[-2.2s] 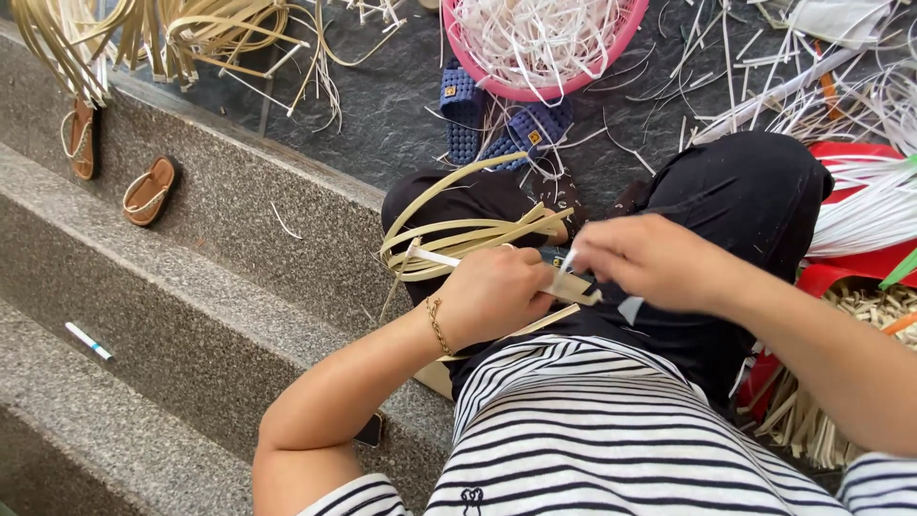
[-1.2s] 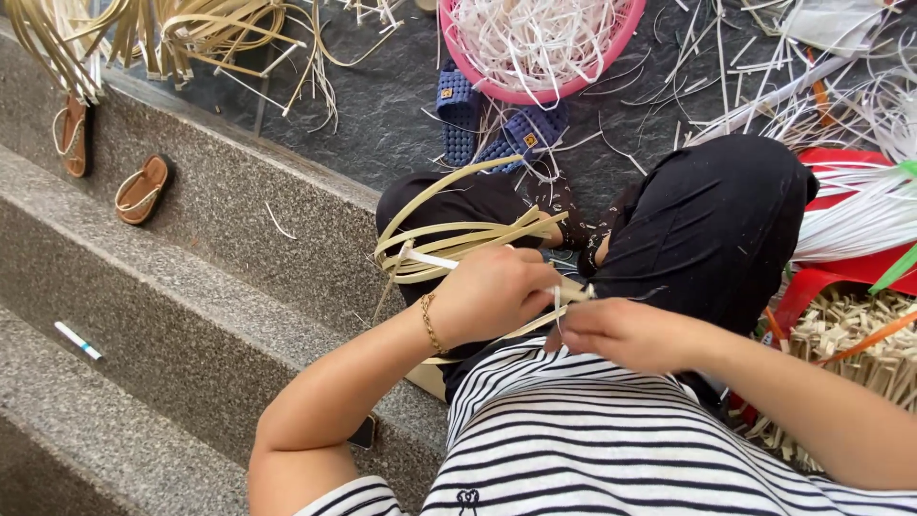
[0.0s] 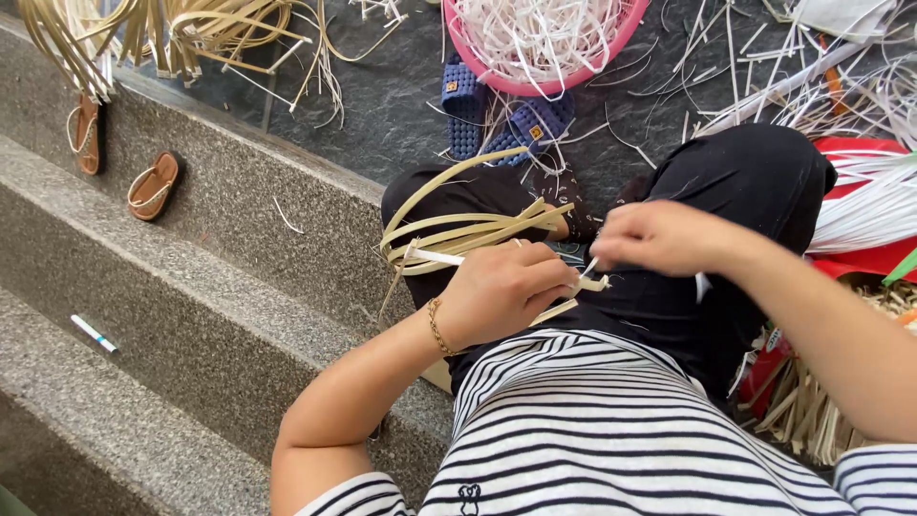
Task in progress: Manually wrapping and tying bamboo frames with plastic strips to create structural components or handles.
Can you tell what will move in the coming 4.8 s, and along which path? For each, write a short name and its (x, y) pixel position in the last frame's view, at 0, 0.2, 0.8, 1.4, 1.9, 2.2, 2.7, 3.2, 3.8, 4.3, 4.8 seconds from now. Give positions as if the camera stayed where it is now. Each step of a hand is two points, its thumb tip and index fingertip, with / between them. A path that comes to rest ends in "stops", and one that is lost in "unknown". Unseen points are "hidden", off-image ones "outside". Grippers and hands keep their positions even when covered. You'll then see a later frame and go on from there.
U-shaped bamboo frame with white crossbar: (444, 277) (443, 280) (445, 283) (444, 274) (444, 271) (444, 273) (439, 269) (431, 276) (437, 293) (417, 278) (446, 328)
white plastic strip: (592, 267) (685, 302) (673, 297) (577, 263) (579, 260) (569, 296) (575, 260) (466, 158) (507, 177) (461, 247) (413, 265)
left hand: (566, 295)/(571, 283) (556, 293)/(568, 282) (565, 305)/(564, 287) (563, 294)/(563, 280) (567, 295)/(557, 290) (558, 286)/(555, 280) (556, 280)/(555, 268) (496, 220)/(498, 211) (507, 259)/(511, 249) (511, 280)/(498, 264) (456, 328)/(465, 328)
right hand: (598, 249)/(604, 260) (579, 277)/(568, 296) (571, 276)/(582, 294) (590, 270)/(579, 273) (589, 270)/(582, 278) (578, 314)/(569, 320) (583, 264)/(582, 264) (548, 311)/(543, 296) (527, 273)/(516, 257) (507, 294)/(502, 293) (496, 325)/(488, 316)

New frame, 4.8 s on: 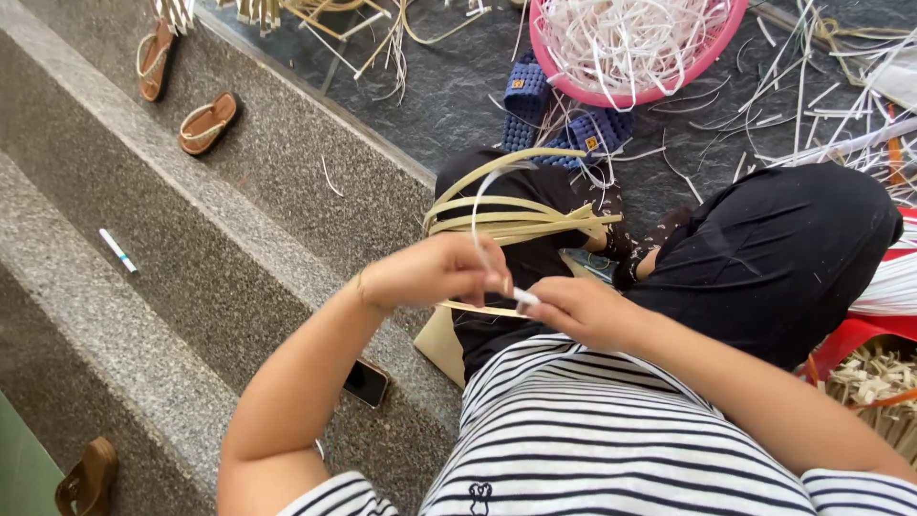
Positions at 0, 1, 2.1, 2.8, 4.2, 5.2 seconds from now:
U-shaped bamboo frame with white crossbar: (487, 301) (532, 293) (534, 292) (538, 290) stops
white plastic strip: (476, 229) (621, 201) (595, 254) (568, 299) (634, 217) (613, 255)
left hand: (505, 297)/(512, 300) (589, 258)/(584, 242) (574, 259)/(584, 253) (588, 268)/(590, 252) (595, 267)/(606, 258) (610, 258)/(609, 241)
right hand: (532, 312)/(523, 303) (608, 218)/(606, 221) (589, 285)/(594, 272) (616, 284)/(607, 248) (631, 218)/(621, 231) (636, 291)/(625, 278)

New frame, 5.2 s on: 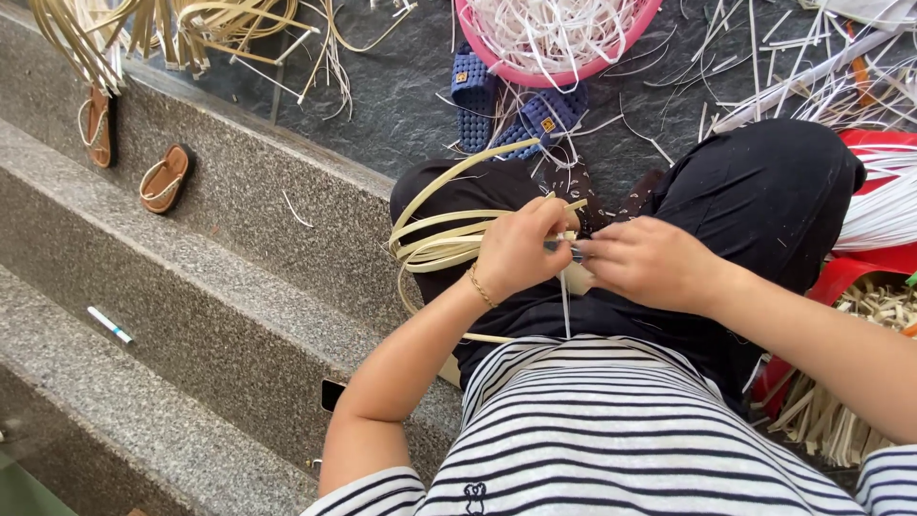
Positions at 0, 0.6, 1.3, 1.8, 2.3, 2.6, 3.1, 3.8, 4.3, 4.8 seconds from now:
U-shaped bamboo frame with white crossbar: (509, 294) (508, 293) (503, 293) (505, 296) (500, 300) (497, 301) (504, 303) (503, 292) (504, 293) (527, 166)
white plastic strip: (573, 244) (576, 206) (578, 238) (574, 260) (571, 253) (564, 257) (573, 264) (567, 239) (573, 246) hidden
left hand: (569, 248)/(565, 231) (563, 247)/(563, 238) (564, 269)/(564, 254) (568, 271)/(563, 252) (561, 264)/(565, 253) (570, 267)/(561, 255) (575, 273)/(563, 261) (553, 250)/(573, 234) (553, 256)/(573, 244) (372, 121)/(387, 107)
right hand: (603, 275)/(591, 264) (572, 213)/(576, 221) (598, 233)/(573, 237) (584, 243)/(577, 255) (587, 268)/(578, 250) (583, 268)/(571, 251) (589, 267)/(582, 251) (576, 252)/(563, 241) (572, 251)/(568, 251) (652, 194)/(577, 186)

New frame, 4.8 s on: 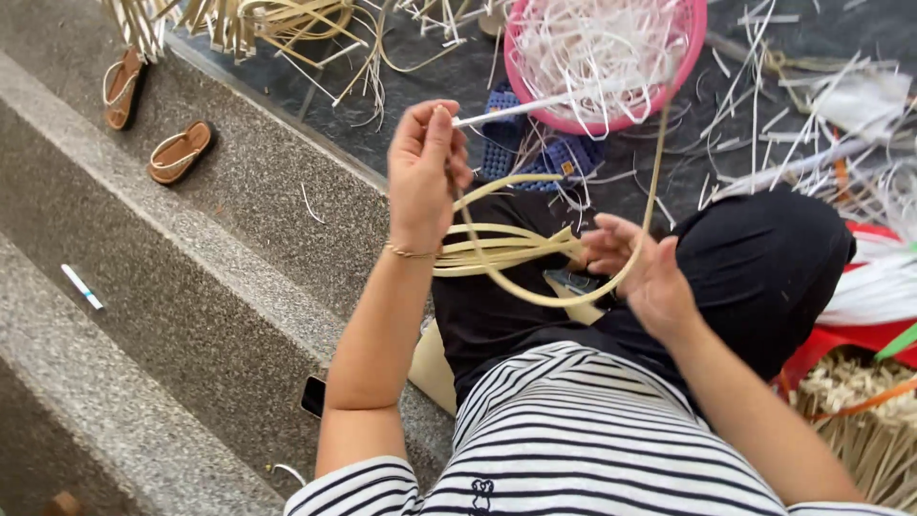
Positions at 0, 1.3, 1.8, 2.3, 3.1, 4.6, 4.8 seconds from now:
U-shaped bamboo frame with white crossbar: (559, 193) (385, 63) (385, 63) (358, 61) (294, 135) (301, 274) (301, 274)
U-shaped bamboo frame with white crossbar: hidden hidden hidden (431, 7) hidden (360, 114) (360, 100)
left hand: (441, 116)/(455, 108) (442, 150)/(439, 151) (474, 128)/(461, 122) (364, 120)/(349, 100) (300, 250)/(284, 219) (421, 116)/(430, 89) (473, 134)/(489, 101)
right hand: (678, 234)/(605, 218) (838, 269)/(813, 276) unknown

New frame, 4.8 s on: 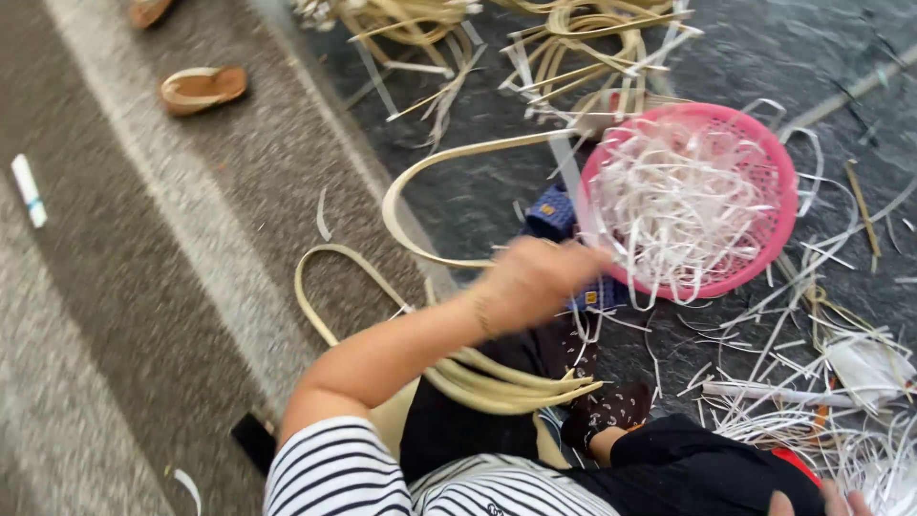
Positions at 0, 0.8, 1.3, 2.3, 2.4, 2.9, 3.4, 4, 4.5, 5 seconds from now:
U-shaped bamboo frame with white crossbar: (487, 198) (392, 337) (351, 281) (388, 303) stops
long curved bamboo strip: hidden hidden hidden (429, 386) (416, 347) (510, 362) (486, 453) (504, 455) (538, 455) (487, 429)
short bamboo crossbar stick: hidden hidden hidden hidden hidden hidden hidden outside (735, 472) (648, 418)
left hand: (575, 276)/(609, 260) (322, 368)/(320, 364) (295, 242)/(292, 232) (372, 425)/(383, 395) (361, 376)/(386, 356) (558, 265)/(556, 221) (588, 385)/(615, 347) (615, 380)/(627, 341) outside/(661, 495) (628, 488)/(603, 468)
right hand: (771, 490)/(799, 480) (690, 385)/(726, 366) (711, 432)/(756, 391) (615, 441)/(660, 394) (560, 458)/(589, 401) (593, 491)/(567, 451) outside outside (835, 468)/(794, 456) (718, 403)/(695, 410)

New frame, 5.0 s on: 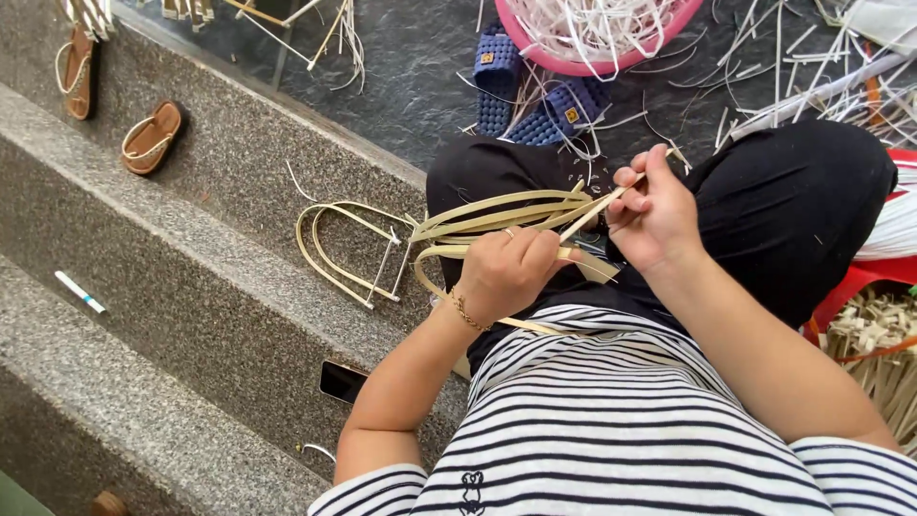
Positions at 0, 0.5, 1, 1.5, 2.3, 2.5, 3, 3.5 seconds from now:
long curved bamboo strip: (424, 272) (418, 274) (422, 270) (415, 300) (408, 293) (408, 300) (424, 300) (424, 272)
short bamboo crossbar stick: (609, 201) (575, 233) (567, 242) (631, 256) (607, 268) (594, 265) (583, 282) (587, 286)
left hand: (578, 257)/(546, 252) (556, 227)/(553, 184) (546, 244)/(559, 217) (399, 172)/(421, 161) (356, 196)/(380, 174) (361, 194)/(383, 174) (462, 187)/(471, 168) (583, 245)/(597, 226)
right hand: (666, 145)/(644, 164) (569, 233)/(556, 222) (565, 264)/(569, 258) (643, 227)/(625, 239) (617, 244)/(595, 256) (597, 245)/(577, 256) (570, 264)/(564, 273) (578, 266)/(570, 275)

